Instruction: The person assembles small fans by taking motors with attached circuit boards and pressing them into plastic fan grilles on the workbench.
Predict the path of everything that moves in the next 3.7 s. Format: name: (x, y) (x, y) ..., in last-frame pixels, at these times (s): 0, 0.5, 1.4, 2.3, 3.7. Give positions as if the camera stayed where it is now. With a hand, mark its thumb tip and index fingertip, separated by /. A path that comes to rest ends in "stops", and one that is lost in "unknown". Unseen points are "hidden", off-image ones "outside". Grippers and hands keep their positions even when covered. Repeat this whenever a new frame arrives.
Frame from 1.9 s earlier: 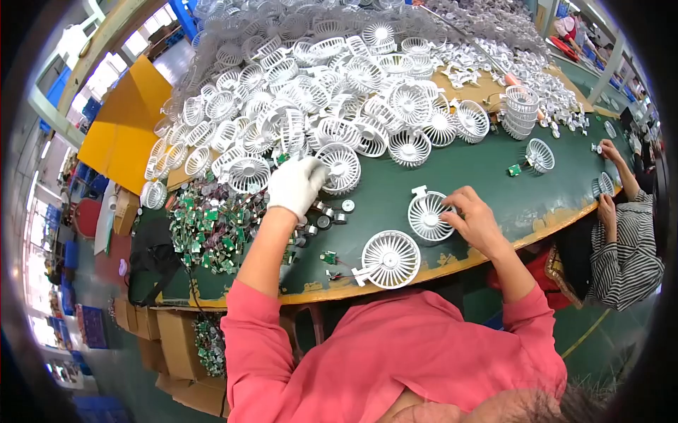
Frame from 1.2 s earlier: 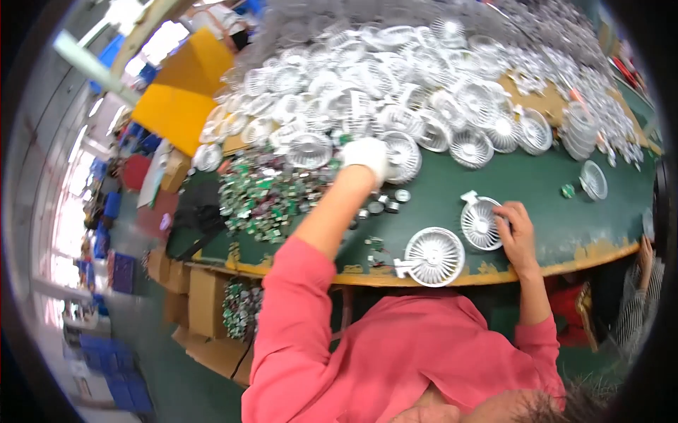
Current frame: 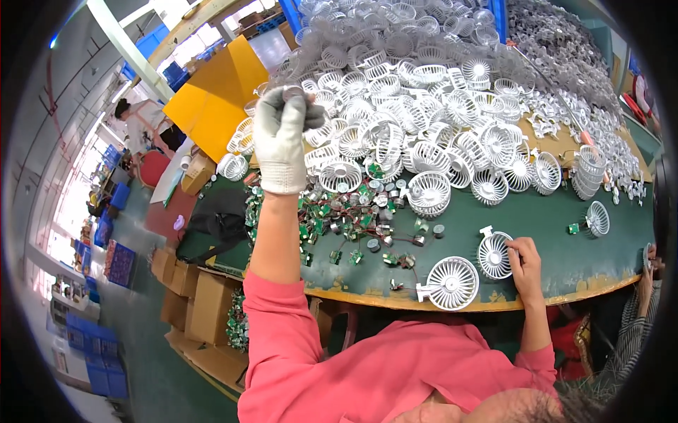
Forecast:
white fan grille: (496, 256) (500, 254) (496, 256) (478, 278) (451, 285)
motor with wired circuit board: (293, 95) (231, 141) (418, 236) (344, 187) hidden
left hand: (295, 94)/(296, 92) (230, 141)/(227, 142) (413, 248)/(411, 236) (329, 196)/(346, 166) (425, 304)/(431, 287)
right hand: (513, 251)/(511, 245) (515, 249)/(512, 244) (512, 251)/(509, 244) (488, 249)/(486, 244) (454, 294)/(451, 285)

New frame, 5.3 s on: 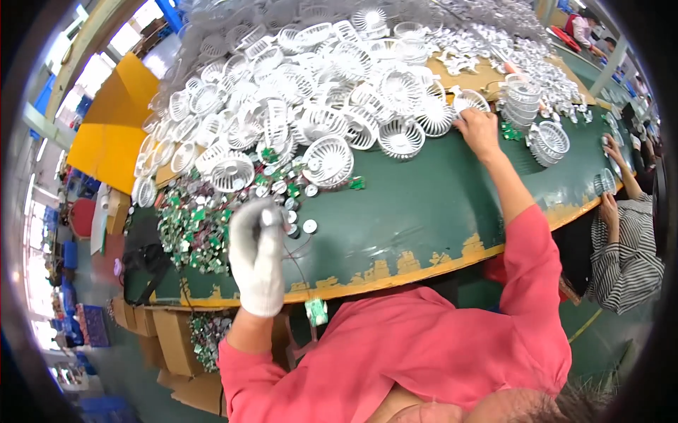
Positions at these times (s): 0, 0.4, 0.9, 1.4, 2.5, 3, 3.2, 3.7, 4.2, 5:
white fan grille: (470, 106) (469, 138) (447, 163) (395, 251) (387, 252) (389, 255) (389, 255) hidden hidden hidden
white fan grille: (433, 115) (432, 126) (390, 193) (390, 193) (390, 193) (390, 189) (384, 193) (386, 244) (389, 246) (391, 250)
motor with wired circuit board: (269, 217) (345, 249) (345, 241) hidden hidden hidden hidden hidden hidden hidden
motor with wired circuit board: hidden hidden hidden hidden hidden hidden hidden (258, 240) (353, 281) (391, 252)
left hand: (273, 219)/(269, 199) (348, 256)/(348, 239) (346, 248)/(345, 232) (361, 273)/(362, 262) (363, 275)/(369, 259) (306, 234)/(301, 219) (309, 234)/(303, 218) (264, 251)/(252, 224) (358, 291)/(349, 252) (375, 279)/(374, 258)
right hand: (455, 123)/(462, 118) (449, 156)/(461, 157) (426, 202)/(435, 191) (392, 287)/(389, 250) (390, 258)/(391, 256) (355, 236)/(363, 208) (354, 221)/(376, 205) (410, 268)/(402, 259) (380, 302)/(369, 265) (400, 260)/(392, 244)

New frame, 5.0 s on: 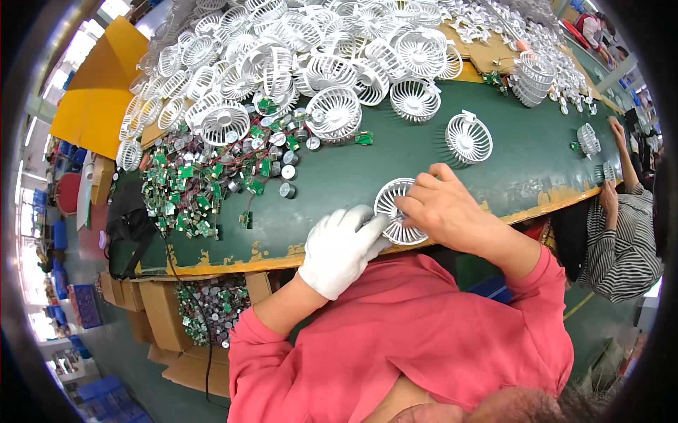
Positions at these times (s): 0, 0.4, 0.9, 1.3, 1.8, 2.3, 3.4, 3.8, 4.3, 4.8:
white fan grille: (468, 139) (468, 139) (468, 139) (471, 152) (403, 207) (411, 204) (407, 210) (407, 217) (407, 214) (415, 205)
motor with wired circuit board: hidden hidden hidden hidden (282, 192) (396, 254) (405, 214) hidden hidden hidden
left hand: (384, 243)/(384, 220) (383, 245)/(384, 223) (307, 170)/(304, 156) (311, 161)/(304, 156) (218, 247)/(272, 220) (356, 295)/(387, 278) (378, 239)/(385, 216) (376, 243)/(386, 220) (382, 248)/(390, 224) (370, 233)/(367, 204)
right hand: (411, 224)/(403, 206) (408, 225)/(410, 218) (435, 202)/(432, 178) (447, 172)/(456, 151) (438, 232)/(425, 227) (395, 258)/(380, 231) (407, 225)/(416, 212) (413, 232)/(413, 215) (415, 231)/(407, 209) (406, 249)/(398, 208)

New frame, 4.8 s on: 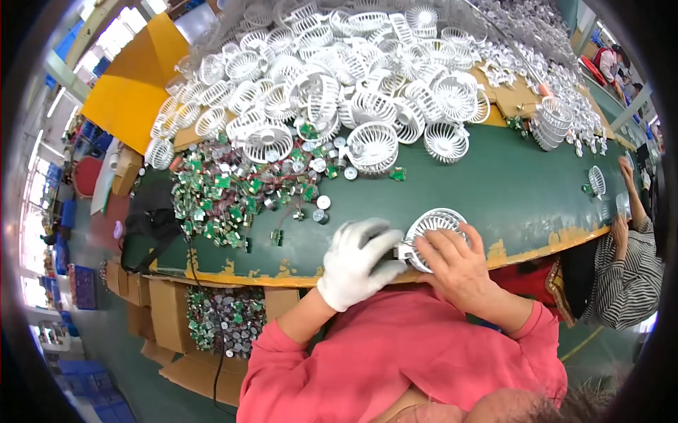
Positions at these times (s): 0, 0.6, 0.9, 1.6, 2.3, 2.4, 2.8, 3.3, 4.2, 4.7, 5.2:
white fan grille: (438, 239) (575, 157) stops
white fan grille: (446, 141) (446, 141) (447, 146) (425, 241) (422, 242) (422, 241) (420, 249) (420, 248) (419, 250) (419, 250) hidden
white fan grille: (372, 147) (372, 147) (372, 147) (372, 147) (372, 147) (372, 147) (372, 147) (372, 147) (369, 152) (425, 202) (423, 242)
motor with wired circuit board: hidden hidden hidden (357, 199) (421, 243) (421, 242) (419, 250) (418, 251) (418, 251) (418, 251) hidden
motor with wired circuit board: hidden hidden hidden hidden hidden hidden hidden hidden hidden (335, 184) (381, 266)
left hand: (395, 262)/(396, 235) (342, 153)/(334, 145) (350, 164)/(332, 159) (343, 209)/(342, 205) (404, 264)/(404, 222) (402, 269)/(406, 227) (397, 274)/(400, 257) (397, 272)/(401, 254) (340, 163)/(338, 158) (333, 179)/(342, 170) (375, 304)/(392, 265)
right hand: (425, 279)/(422, 241) (493, 174)/(495, 150) (433, 172)/(439, 156) (441, 268)/(433, 249) (420, 247)/(423, 232) (421, 246)/(423, 233) (419, 263)/(419, 247) (420, 265)/(415, 245) (388, 173)/(391, 160) (440, 232)/(445, 220) (423, 281)/(427, 257)

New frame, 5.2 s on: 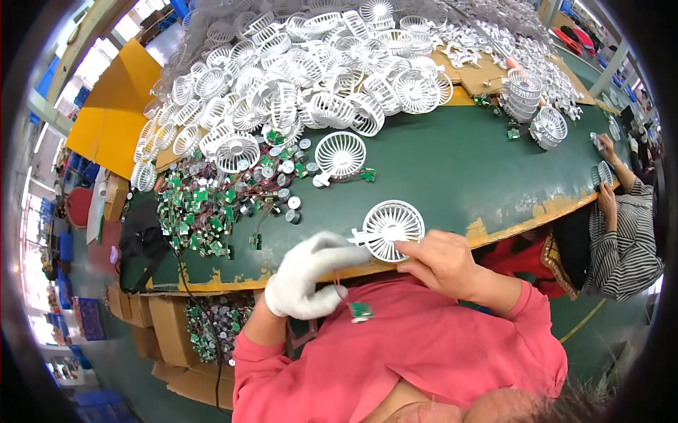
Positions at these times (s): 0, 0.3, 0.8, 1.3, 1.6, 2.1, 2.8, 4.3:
white fan grille: (340, 154) (340, 154) (340, 154) (340, 154) (340, 154) (340, 154) (342, 154) (395, 224)
motor with wired circuit board: (355, 257) (388, 267) (392, 237) (394, 234) (395, 233) (397, 232) (399, 231) hidden
left hand: (348, 294)/(361, 254) (354, 317)/(386, 286) (376, 274)/(373, 230) (374, 261)/(375, 243) (374, 261)/(373, 246) (374, 262)/(375, 247) (319, 203)/(318, 182) (372, 277)/(366, 230)
right hand: (400, 269)/(399, 244) (387, 284)/(373, 263) (391, 255)/(390, 233) (395, 242)/(398, 230) (398, 240)/(400, 236) (400, 247)/(403, 233) (380, 166)/(373, 156) (378, 290)/(355, 263)

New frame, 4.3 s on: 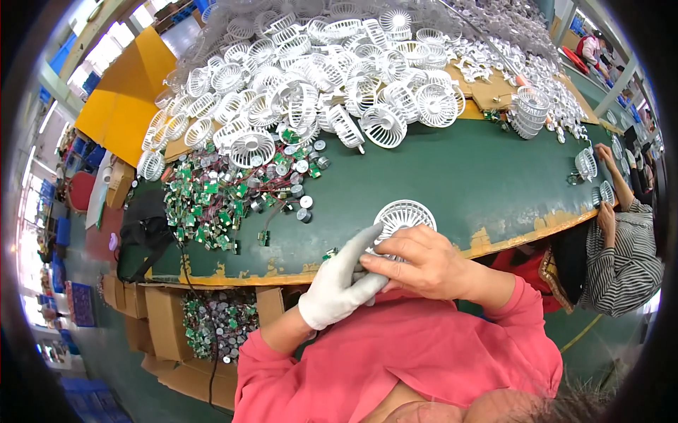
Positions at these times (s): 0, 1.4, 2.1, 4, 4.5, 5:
white fan grille: (436, 105) (436, 105) (442, 99) (396, 221) (394, 228) (402, 219)
motor with wired circuit board: (373, 260) (402, 235) (403, 234) hidden hidden hidden
left hand: (381, 277)/(376, 231) (374, 259)/(375, 234) (324, 174)/(322, 160) (378, 255)/(380, 235) (378, 262)/(383, 242) (361, 251)/(348, 218)
right hand: (385, 290)/(367, 261) (410, 242)/(401, 222) (441, 117)/(443, 120) (403, 241)/(406, 225) (400, 246)/(411, 232) (392, 260)/(385, 227)

